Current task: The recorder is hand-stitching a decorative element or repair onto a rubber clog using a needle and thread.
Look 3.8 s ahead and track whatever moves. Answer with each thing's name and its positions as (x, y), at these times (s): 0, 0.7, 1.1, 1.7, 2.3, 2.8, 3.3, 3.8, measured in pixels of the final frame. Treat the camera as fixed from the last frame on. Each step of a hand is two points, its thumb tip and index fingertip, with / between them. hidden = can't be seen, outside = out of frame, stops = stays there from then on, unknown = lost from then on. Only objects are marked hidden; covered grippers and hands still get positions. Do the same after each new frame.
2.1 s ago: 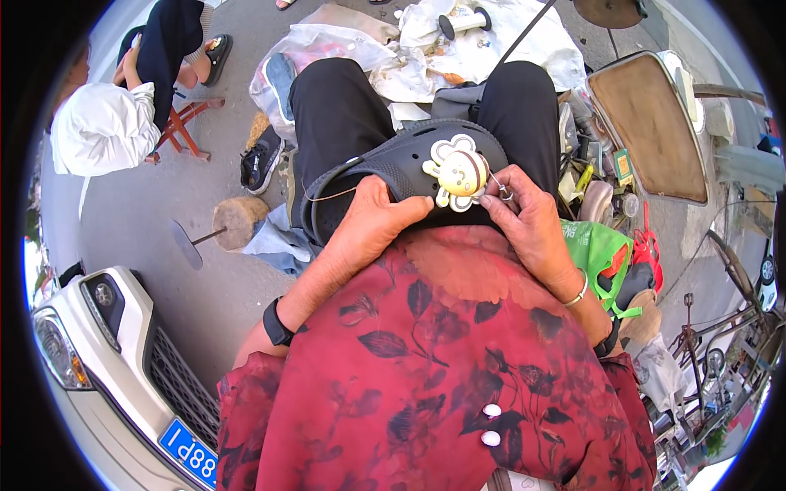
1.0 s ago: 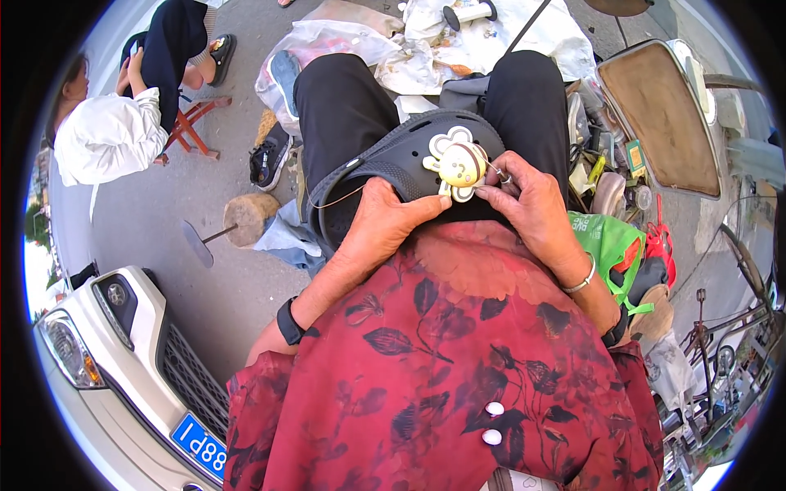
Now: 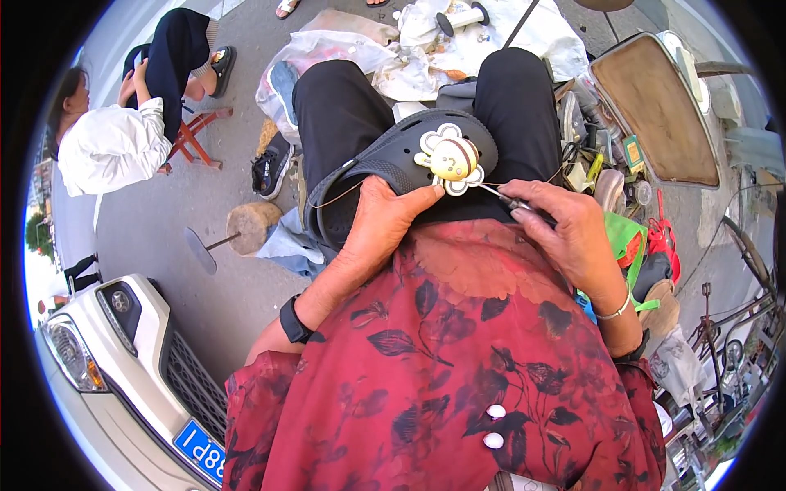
dark rubber clog with bee charm: (400, 160) (393, 155) (388, 144) (391, 136) (387, 146) (412, 165) (410, 171) (409, 179)
metal stitching awl: (511, 201) (486, 189) (470, 178) (462, 167) (457, 168) (503, 170) (486, 172) (490, 175)
tan sewing thread: (491, 184) (538, 172) (570, 182) (304, 218) (304, 218) (304, 218) (306, 201) (377, 218)
left hand: (446, 188)/(446, 163) (442, 187)/(435, 176) (445, 174)/(432, 165) (436, 163)/(420, 170) (440, 166)/(425, 163) (462, 197)/(457, 168) (397, 212)/(405, 188) (375, 211)/(390, 217)
right hand: (530, 211)/(519, 188) (506, 214)/(488, 188) (489, 199)/(475, 173) (474, 177)/(460, 157) (461, 176)/(458, 165) (520, 178)/(517, 164) (517, 170)/(507, 162) (506, 181)/(518, 165)

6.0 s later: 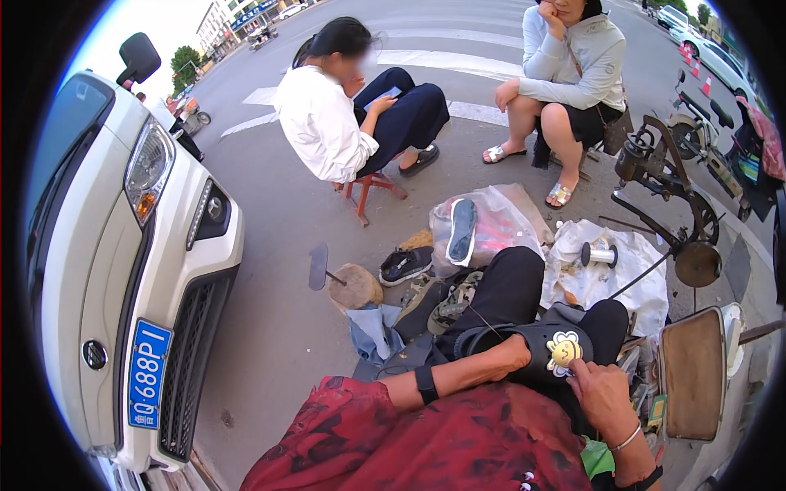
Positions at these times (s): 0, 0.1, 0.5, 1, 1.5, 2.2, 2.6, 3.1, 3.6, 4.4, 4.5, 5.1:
dark rubber clog with bee charm: hidden (536, 348) (535, 347) (524, 346) (523, 344) (519, 337) (518, 330) (516, 297) (537, 295) (534, 304) (524, 300) (526, 295)
metal stitching awl: hidden hidden hidden (563, 374) hidden hidden hidden hidden hidden (564, 341) (559, 340) (555, 338)
right hand: (573, 383)/(579, 373) (576, 382)/(579, 369) (577, 385)/(571, 368) (564, 389)/(559, 370) (552, 373)/(552, 370) (554, 372)/(553, 361) (547, 371)/(544, 352) (544, 342)/(544, 325) (555, 333)/(556, 308) (572, 354)/(563, 346) (565, 354)/(555, 342) (558, 364)/(560, 345)

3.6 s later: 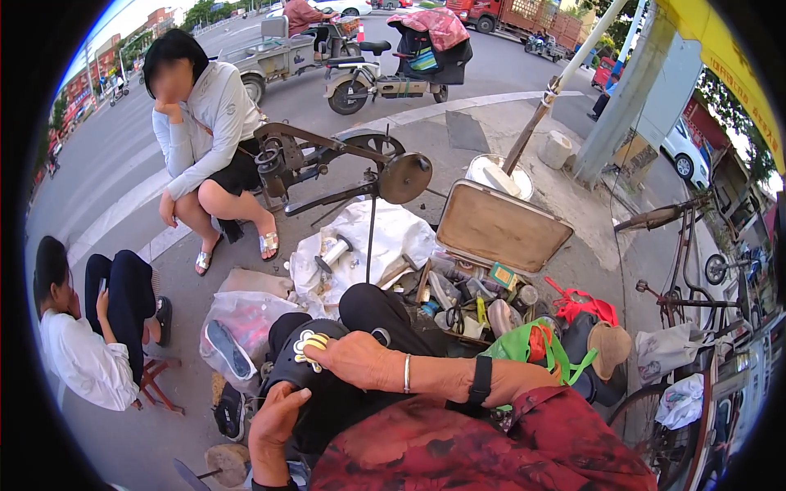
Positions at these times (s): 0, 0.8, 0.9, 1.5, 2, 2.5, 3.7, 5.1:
metal stitching awl: hidden (353, 362) (350, 364) (345, 366) (347, 367) (351, 368) (364, 359) (371, 368)
tan sewing thread: hidden hidden hidden hidden hidden hidden (380, 374) (354, 361)
left hand: (312, 392)/(316, 368) (339, 365)/(328, 362) (333, 374)/(319, 375) (333, 366)/(317, 378) (336, 369)/(321, 377) (337, 373)/(318, 381) (343, 366)/(329, 388) (337, 372)/(324, 366)
right hand: (340, 364)/(319, 350) (366, 364)/(358, 364) (364, 368)/(352, 367) (370, 378)/(355, 366) (373, 375)/(351, 366) (376, 373)/(354, 363) (376, 358)/(365, 356) (385, 371)/(369, 363)

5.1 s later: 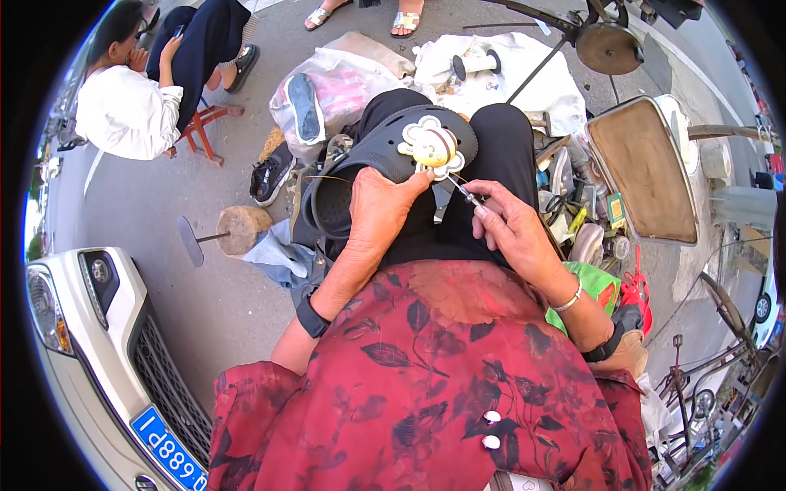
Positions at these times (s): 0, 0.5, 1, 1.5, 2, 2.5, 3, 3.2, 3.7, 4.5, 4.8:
dark rubber clog with bee charm: (386, 157) (386, 158) (385, 155) (416, 165) (418, 170) (418, 170) (418, 170) (418, 170) (418, 170) (433, 195) (433, 192)
metal stitching awl: (473, 199) (460, 198) (457, 198) (518, 179) (541, 177) (524, 180) (507, 188) (507, 186) (515, 187) (516, 201) (521, 199)
tan sewing thread: (459, 179) (454, 179) (453, 181) (490, 188) (501, 186) (495, 181) (481, 193) (480, 189) (488, 189) (498, 185) (492, 191)
left hand: (426, 178)/(414, 164) (431, 172)/(413, 176) (430, 172)/(409, 179) (456, 180)/(446, 163) (390, 399)/(427, 362) outside unknown
right hand: (487, 213)/(474, 192) (474, 207)/(459, 190) (458, 199)/(461, 213) (523, 189)/(508, 202) (545, 184)/(527, 199) (532, 187)/(513, 205) (512, 200)/(498, 215) (516, 194)/(500, 209) (516, 197)/(501, 211) (510, 206)/(524, 192) (508, 207)/(512, 201)

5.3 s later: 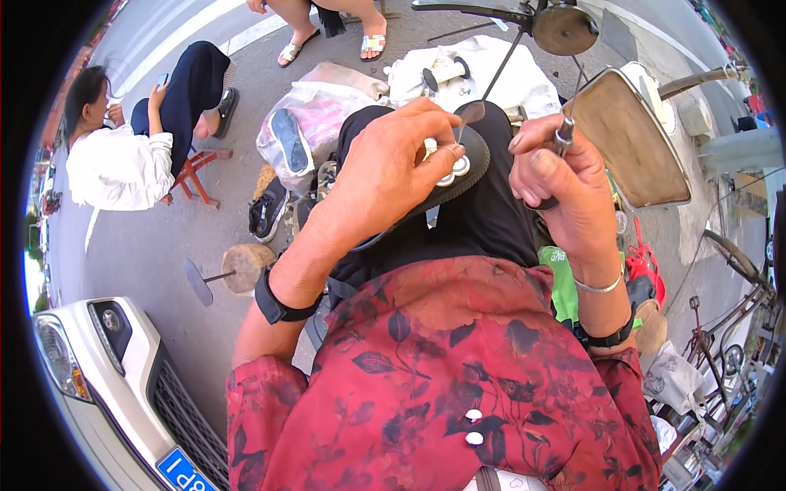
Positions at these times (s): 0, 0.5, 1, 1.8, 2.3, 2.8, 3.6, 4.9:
dark rubber clog with bee charm: (430, 196) (399, 191) (378, 186) (378, 186) (378, 186) (378, 186) (361, 212) (343, 201)
metal stitching awl: (564, 133) (487, 143) (537, 119) (539, 111) (526, 120) (526, 125) (415, 185) (407, 202)
tan sewing thread: (464, 125) (448, 140) (481, 148) (490, 169) (479, 172) (326, 223) (300, 240) (288, 246)
left hand: (462, 152)/(447, 153) (426, 135)/(421, 137) (348, 197)/(347, 171) (340, 200)/(335, 190) (313, 219)/(317, 211) (252, 269)/(251, 260) (196, 253)/(198, 242) (181, 245)/(181, 239)
right hand: (527, 159)/(517, 153) (468, 160)/(467, 158) (531, 111)/(523, 110) (532, 113)/(521, 106) (511, 123)/(505, 119) (510, 130)/(505, 127) (419, 210)/(393, 175) (404, 217)/(382, 183)

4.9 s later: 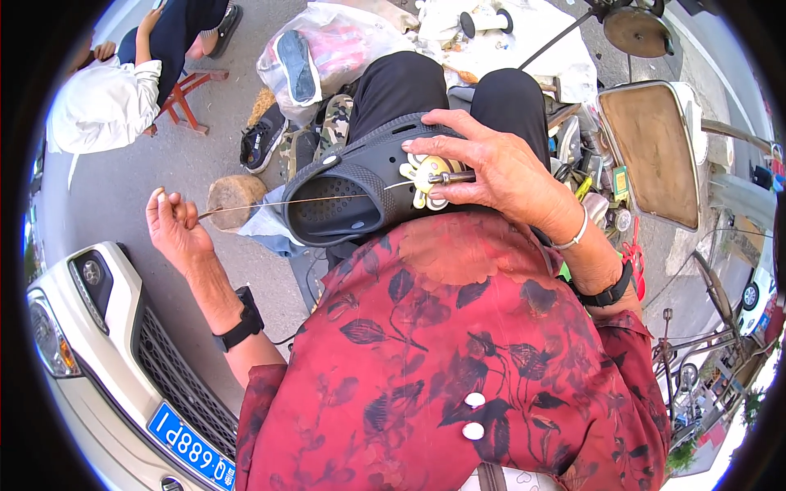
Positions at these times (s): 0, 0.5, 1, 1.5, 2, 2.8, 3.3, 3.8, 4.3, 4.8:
dark rubber clog with bee charm: (381, 176) (402, 187) (425, 176) (433, 162) (430, 166) (410, 166) (403, 165) (414, 164) (417, 170) (425, 172)
metal stitching awl: (447, 178) (466, 156) (523, 179) (519, 196) (508, 190) (488, 192) (486, 196) (500, 188) (502, 173) (494, 182)
tan sewing thread: (292, 201) (350, 201) (350, 201) (350, 201) (350, 201) (350, 201) (350, 201) (350, 201) (374, 180) (378, 196)
left hand: (164, 195)/(164, 188) (228, 217)/(226, 188) (437, 208)/(436, 177) (442, 211)/(443, 171) (445, 217)/(446, 173) (442, 216)/(433, 169) (440, 218)/(429, 170) (454, 212)/(447, 154) (362, 189)/(361, 152) (361, 203)/(361, 191)
right hand: (440, 193)/(422, 150) (465, 172)/(451, 131) (518, 192)/(520, 173) (531, 210)/(522, 186) (533, 207)/(516, 184) (509, 208)/(492, 185) (497, 205)/(480, 188) (514, 199)/(504, 184) (520, 188)/(510, 169) (512, 195)/(500, 178)

